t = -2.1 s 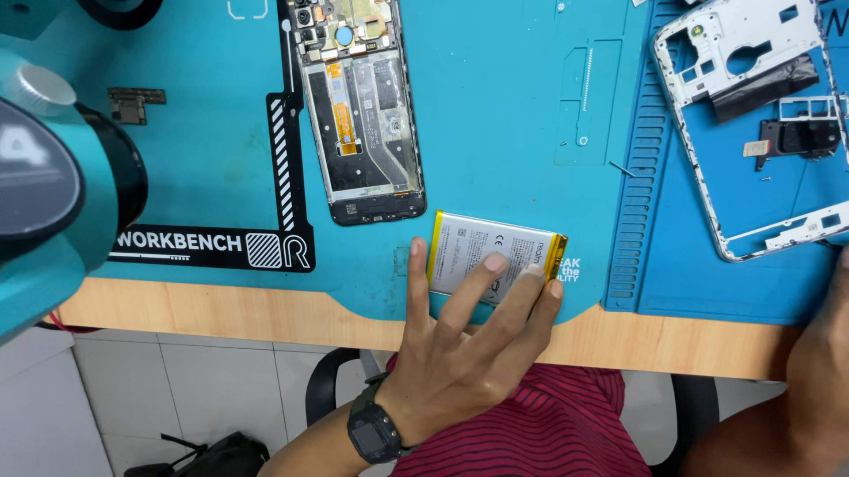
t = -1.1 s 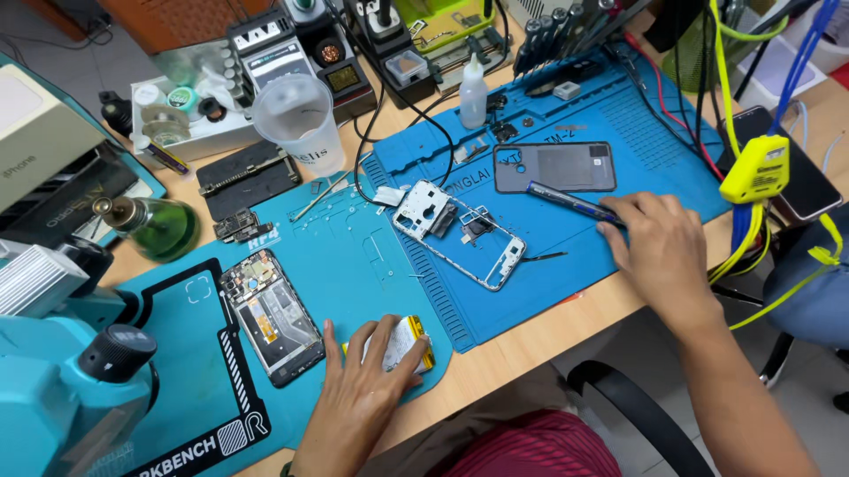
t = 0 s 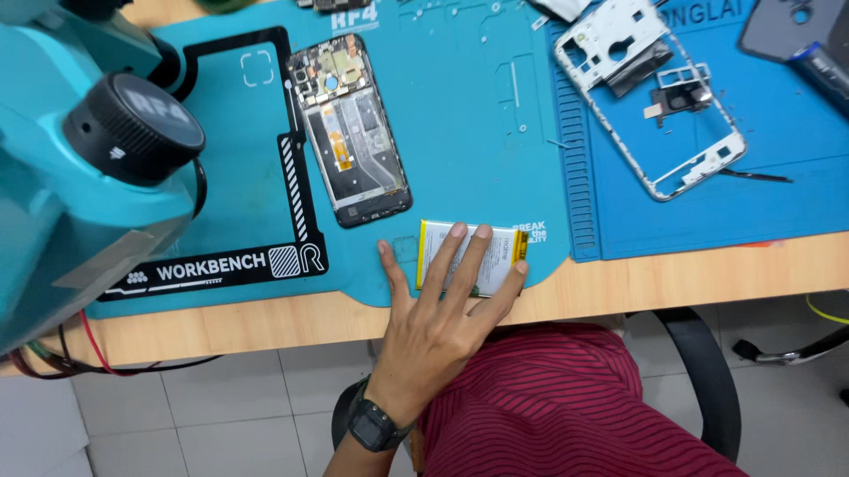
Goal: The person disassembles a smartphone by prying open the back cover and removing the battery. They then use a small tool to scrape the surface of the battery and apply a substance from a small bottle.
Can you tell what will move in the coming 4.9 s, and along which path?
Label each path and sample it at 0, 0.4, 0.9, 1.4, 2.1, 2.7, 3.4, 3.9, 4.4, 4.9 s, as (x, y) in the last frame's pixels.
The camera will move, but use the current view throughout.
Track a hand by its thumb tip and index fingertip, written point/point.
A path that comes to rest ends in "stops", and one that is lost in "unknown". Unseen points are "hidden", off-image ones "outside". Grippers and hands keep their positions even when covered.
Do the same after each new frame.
left hand: (496, 290)/(522, 266) (511, 288)/(524, 268) (516, 282)/(525, 269) (515, 280)/(526, 270) (512, 283)/(525, 274) (515, 280)/(524, 270) (520, 283)/(530, 263) stops

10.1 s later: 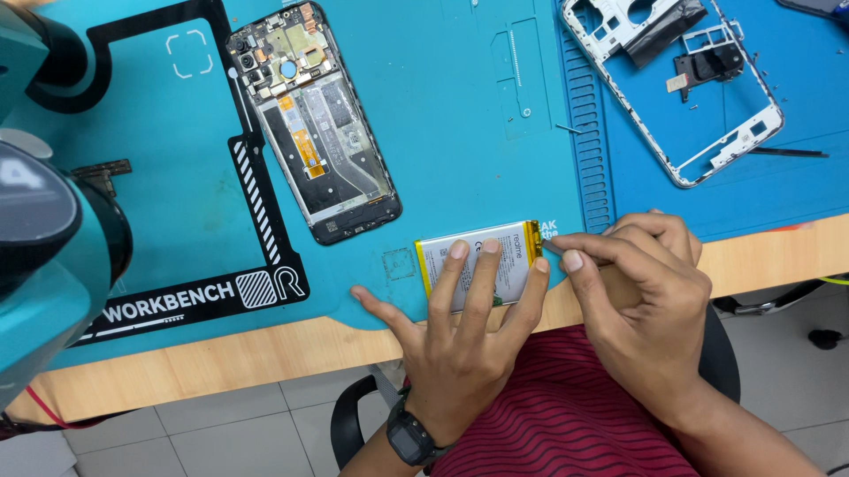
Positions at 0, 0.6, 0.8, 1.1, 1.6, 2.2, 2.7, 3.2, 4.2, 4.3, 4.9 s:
silver phone battery with yellow edges: (480, 266) (480, 267) (480, 267) (480, 266) (479, 266) (480, 266) (480, 266) (480, 266) (518, 257) hidden hidden
small metal scraper blade: (549, 245) (549, 246) (549, 246) (549, 245) (550, 244) (554, 243) (550, 245) (550, 247) (650, 223) (650, 224) (639, 224)
left hand: (528, 283)/(546, 267) (531, 281)/(547, 266) (532, 282)/(547, 265) (530, 282)/(546, 266) (528, 282)/(546, 266) (529, 282)/(545, 266) (527, 281)/(546, 265) (527, 283)/(546, 264) (538, 232)/(544, 232) (539, 231)/(540, 242) (560, 216)/(534, 255)
right hand: (565, 249)/(558, 241) (568, 249)/(561, 239) (567, 249)/(561, 239) (567, 247)/(561, 240) (565, 249)/(558, 240) (572, 245)/(561, 239) (567, 246)/(559, 240) (566, 246)/(557, 239) (665, 224)/(662, 214) (664, 225)/(659, 215) (653, 225)/(653, 215)

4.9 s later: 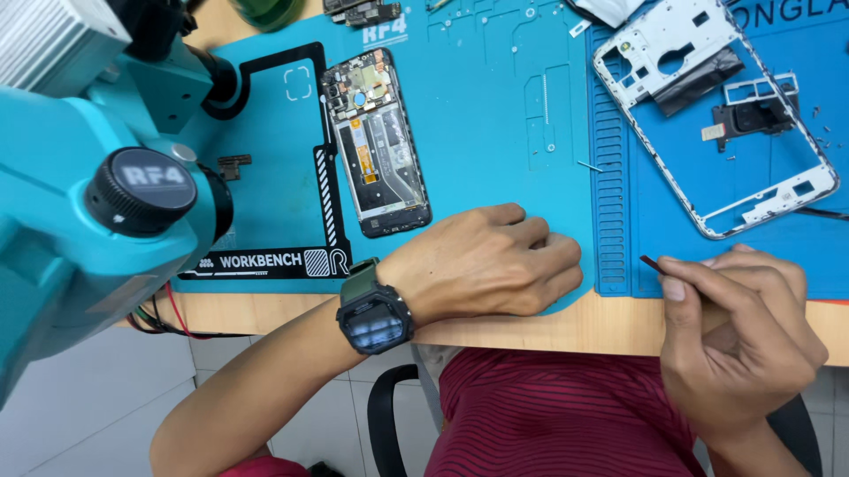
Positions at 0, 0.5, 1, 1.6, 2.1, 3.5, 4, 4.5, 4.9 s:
silver phone battery with yellow edges: hidden hidden (502, 280) (495, 280) (493, 282) (472, 284) stops
small metal scraper blade: (653, 265) (651, 264) (608, 270) (598, 242) stops
left hand: (563, 244)/(534, 275) (570, 270)/(536, 269) (554, 263)/(540, 258) (540, 275)/(526, 271) (532, 264)/(519, 267) (507, 332)/(509, 273) (497, 308)/(504, 287) (505, 263)/(513, 269) (502, 304)/(508, 277)
right hand: (670, 268)/(674, 258) (665, 267)/(671, 258) (629, 271)/(610, 281) (576, 283)/(576, 265) (556, 301)/(542, 290) (565, 276)/(536, 268) (592, 268)/(536, 262) (589, 275)/(553, 272) (590, 268)/(540, 268)

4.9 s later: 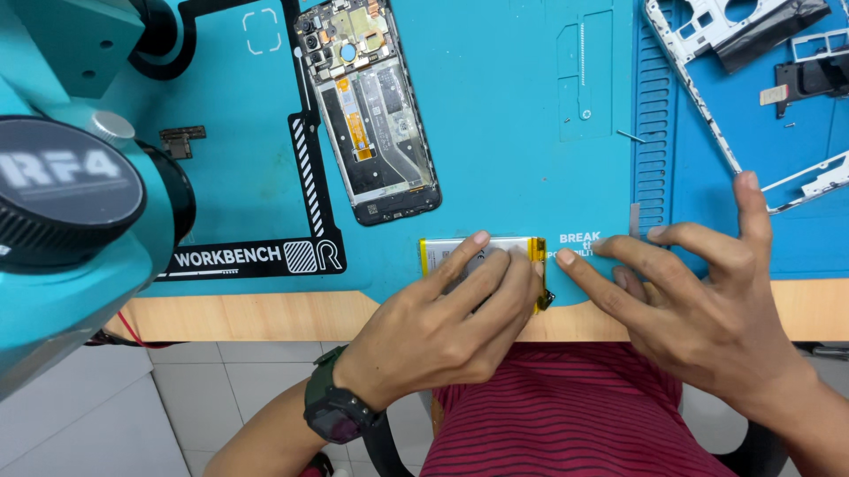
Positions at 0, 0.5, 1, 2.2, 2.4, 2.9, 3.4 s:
left hand: (534, 302)/(537, 270) (533, 299)/(534, 263) (530, 313)/(526, 270) (478, 335)/(420, 247) (436, 293)/(388, 274) (398, 290)/(365, 288) (388, 285)/(354, 269)
right hand: (618, 253)/(566, 256) (594, 268)/(553, 251) (611, 254)/(547, 253) (725, 285)/(709, 256) outside outside unknown

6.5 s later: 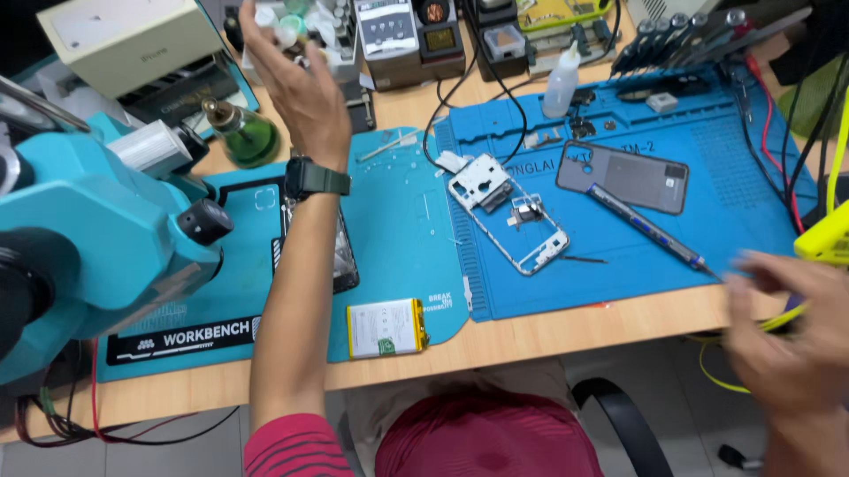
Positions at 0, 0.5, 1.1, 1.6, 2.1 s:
small paste tube with white cap: (300, 58) (320, 367) (318, 342) (318, 345) (300, 349)
left hand: (302, 43)/(247, 6) (335, 360)/(321, 343) (332, 336)/(329, 329) (335, 346)/(305, 326) (301, 354)/(287, 336)

